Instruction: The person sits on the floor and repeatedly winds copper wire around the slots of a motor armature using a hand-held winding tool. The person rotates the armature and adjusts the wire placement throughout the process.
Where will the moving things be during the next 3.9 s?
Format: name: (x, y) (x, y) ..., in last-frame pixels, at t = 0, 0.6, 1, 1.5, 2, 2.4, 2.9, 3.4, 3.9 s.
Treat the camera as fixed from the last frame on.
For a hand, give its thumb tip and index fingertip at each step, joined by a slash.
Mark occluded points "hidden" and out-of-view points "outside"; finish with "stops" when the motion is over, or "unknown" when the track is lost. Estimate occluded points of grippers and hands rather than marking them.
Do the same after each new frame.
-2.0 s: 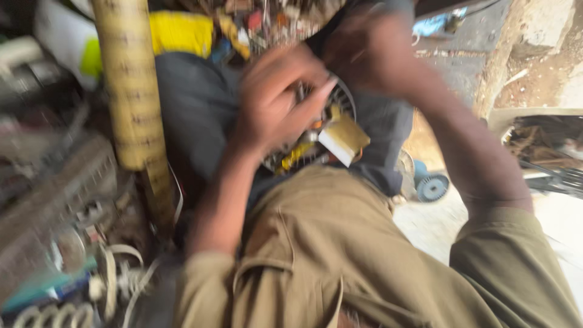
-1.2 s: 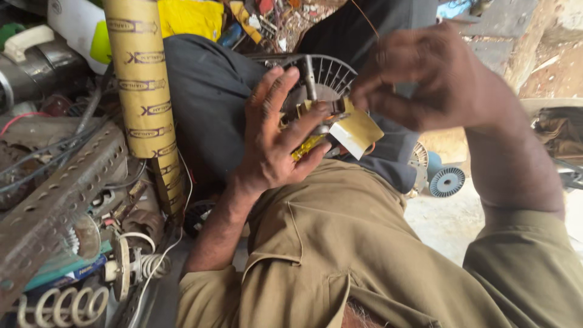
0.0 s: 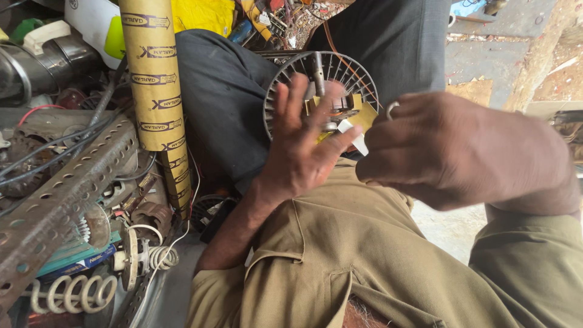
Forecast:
copper winding wire: (330, 41) (337, 75) (314, 52) (352, 31) (356, 52) (324, 79) (345, 26) (337, 30) (327, 34)
motor armature with shaft and yellow insulation: (328, 106) (328, 108) (328, 108) (316, 101) (315, 105) (331, 99) (329, 108) (338, 103) (332, 105)
left hand: (343, 144)/(345, 135) (320, 112)/(312, 112) (334, 85)/(333, 80) (348, 67)/(342, 57) (354, 60)/(338, 53) (322, 123)/(315, 123) (324, 136)/(321, 134) (330, 112)/(328, 105) (342, 63)/(335, 60)
right hand: (393, 178)/(367, 163) (357, 52)/(356, 47) (340, 174)/(334, 164) (358, 123)/(349, 116) (359, 65)/(356, 58) (326, 73)/(323, 65) (344, 112)/(344, 101) (357, 141)/(342, 125) (366, 158)/(353, 149)

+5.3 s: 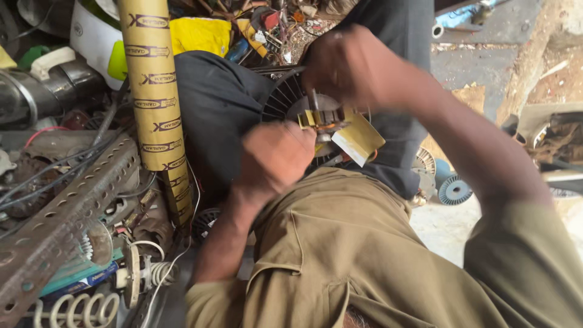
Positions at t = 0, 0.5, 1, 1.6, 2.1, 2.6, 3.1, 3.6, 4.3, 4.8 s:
copper winding wire: (314, 105) (316, 83) (318, 59) (339, 63) (389, 19) (318, 81) (350, 46) (352, 44) (354, 39) (340, 68)
motor armature with shaft and yellow insulation: (319, 119) (312, 123) (322, 117) (319, 136) (323, 117) (323, 115) (309, 120) (318, 120) (309, 125) (319, 123)
left hand: (313, 147)/(310, 146) (307, 137)/(300, 139) (322, 113)/(318, 106) (332, 96)/(329, 92) (325, 140)/(317, 117) (322, 126)/(317, 113) (331, 91)/(326, 85) (336, 77)/(317, 78) (343, 107)/(326, 95) (342, 84)/(328, 82)
right hand: (321, 100)/(318, 87) (333, 135)/(332, 130) (356, 162)/(341, 151) (354, 144)/(350, 132) (373, 85)/(375, 75) (325, 61)/(330, 53) (363, 117)/(355, 115) (342, 71)/(341, 65) (366, 117)/(349, 107) (346, 64)/(353, 57)

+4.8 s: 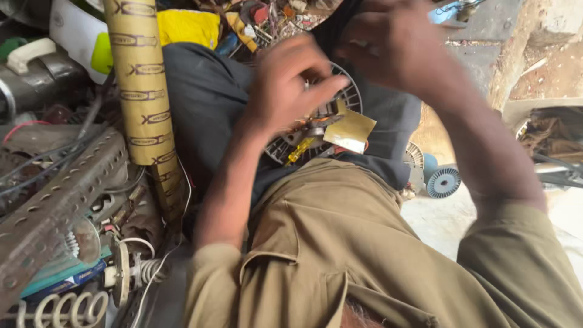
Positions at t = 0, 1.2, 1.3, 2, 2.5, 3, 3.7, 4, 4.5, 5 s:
copper winding wire: (335, 64) hidden hidden (324, 51) (329, 111) (342, 52) (329, 69) (323, 76) (314, 88) (332, 48)
motor armature with shaft and yellow insulation: (314, 118) (314, 123) (316, 117) (329, 119) (322, 117) (312, 117) (330, 118) (329, 117) (326, 107) (319, 121)
left hand: (338, 80)/(323, 78) (347, 90)/(332, 83) (344, 84)/(333, 77) (324, 124)/(325, 122) (334, 102)/(327, 94) (347, 89)/(334, 80) (322, 115)/(321, 105) (322, 89)/(308, 93) (312, 124)/(304, 124) (317, 143)/(314, 143)
right hand: (341, 60)/(349, 53) (356, 110)/(350, 106) (359, 145)/(349, 140) (356, 159)/(337, 145) (356, 155)/(344, 152) (360, 124)/(342, 115) (363, 175)/(343, 156) (334, 66)/(337, 58) (323, 74)/(315, 68) (327, 118)/(335, 107)

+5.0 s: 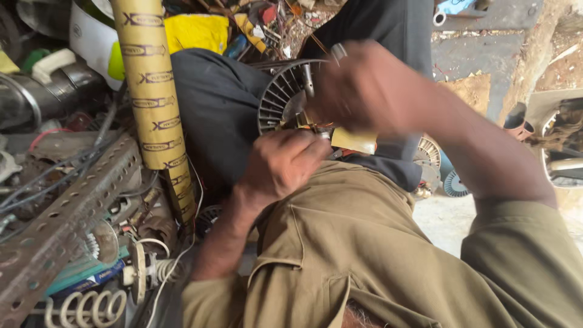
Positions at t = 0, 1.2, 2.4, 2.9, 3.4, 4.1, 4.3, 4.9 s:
copper winding wire: (320, 44) (309, 112) (309, 104) (307, 79) (305, 51) (311, 114) (310, 109) (308, 93)
left hand: (311, 143)/(307, 144) (305, 149)/(302, 142) (306, 138)/(301, 137) (317, 148)/(322, 136) (315, 92)/(321, 85) (307, 143)/(304, 141) (311, 88)/(298, 91) (317, 77)/(303, 77)
right hand: (319, 118)/(327, 106) (322, 114)/(310, 103) (322, 99)/(313, 92) (330, 151)/(321, 136) (350, 150)/(344, 145) (325, 111)/(317, 103) (328, 65)/(332, 56) (326, 63)/(330, 55)

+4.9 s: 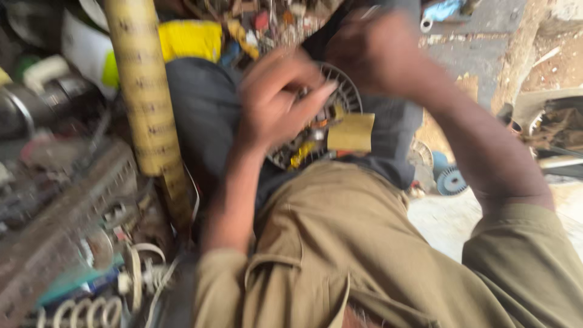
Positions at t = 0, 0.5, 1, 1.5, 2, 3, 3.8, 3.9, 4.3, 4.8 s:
copper winding wire: (315, 100) (313, 86) (313, 101) (309, 81) (304, 60) hidden hidden (314, 112) (321, 111) (336, 49)
motor armature with shaft and yellow insulation: (319, 118) (323, 113) (319, 113) (306, 120) (316, 122) (304, 127) (319, 114) (318, 117) (313, 117) (303, 119)
left hand: (325, 84)/(311, 83) (298, 112)/(291, 111) (310, 131)/(301, 136) (316, 153)/(314, 147) (318, 93)/(314, 90) (330, 91)/(324, 85) (322, 130)/(321, 123) (313, 151)/(309, 146) (321, 86)/(317, 80) (326, 88)/(318, 79)
right hand: (332, 72)/(337, 64) (323, 71)/(325, 63) (315, 98)/(311, 92) (337, 150)/(324, 136) (352, 164)/(339, 154) (348, 94)/(341, 87) (347, 157)/(329, 142) (320, 106)/(314, 98) (350, 152)/(331, 141) (351, 124)/(341, 119)

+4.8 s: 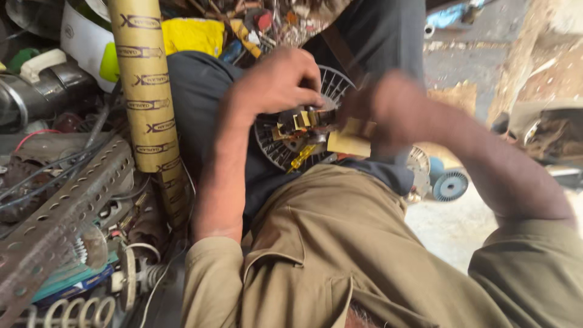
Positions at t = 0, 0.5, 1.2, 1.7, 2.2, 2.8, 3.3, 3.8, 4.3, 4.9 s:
copper winding wire: (339, 53) (334, 73) (327, 102) (341, 84) (341, 78) (341, 71) (310, 97) (316, 114) hidden hidden
motor armature with shaft and yellow insulation: (305, 121) (308, 123) (314, 116) (306, 123) (316, 125) (314, 123) (320, 122) (320, 122) (308, 122) (305, 122)
left hand: (328, 91)/(320, 82) (342, 92)/(327, 84) (332, 91)/(327, 85) (338, 109)/(321, 95) (332, 91)/(317, 89) (336, 86)/(322, 83) (310, 108)/(296, 109) (309, 147)/(305, 147) (319, 149)/(312, 145) (322, 155)/(321, 146)
right hand: (352, 127)/(343, 122) (349, 90)/(344, 84) (349, 155)/(341, 150) (349, 98)/(348, 95) (335, 80)/(339, 74) (344, 65)/(346, 59) (323, 81)/(327, 74) (321, 110)/(315, 104) (338, 154)/(331, 143) (332, 150)/(325, 141)

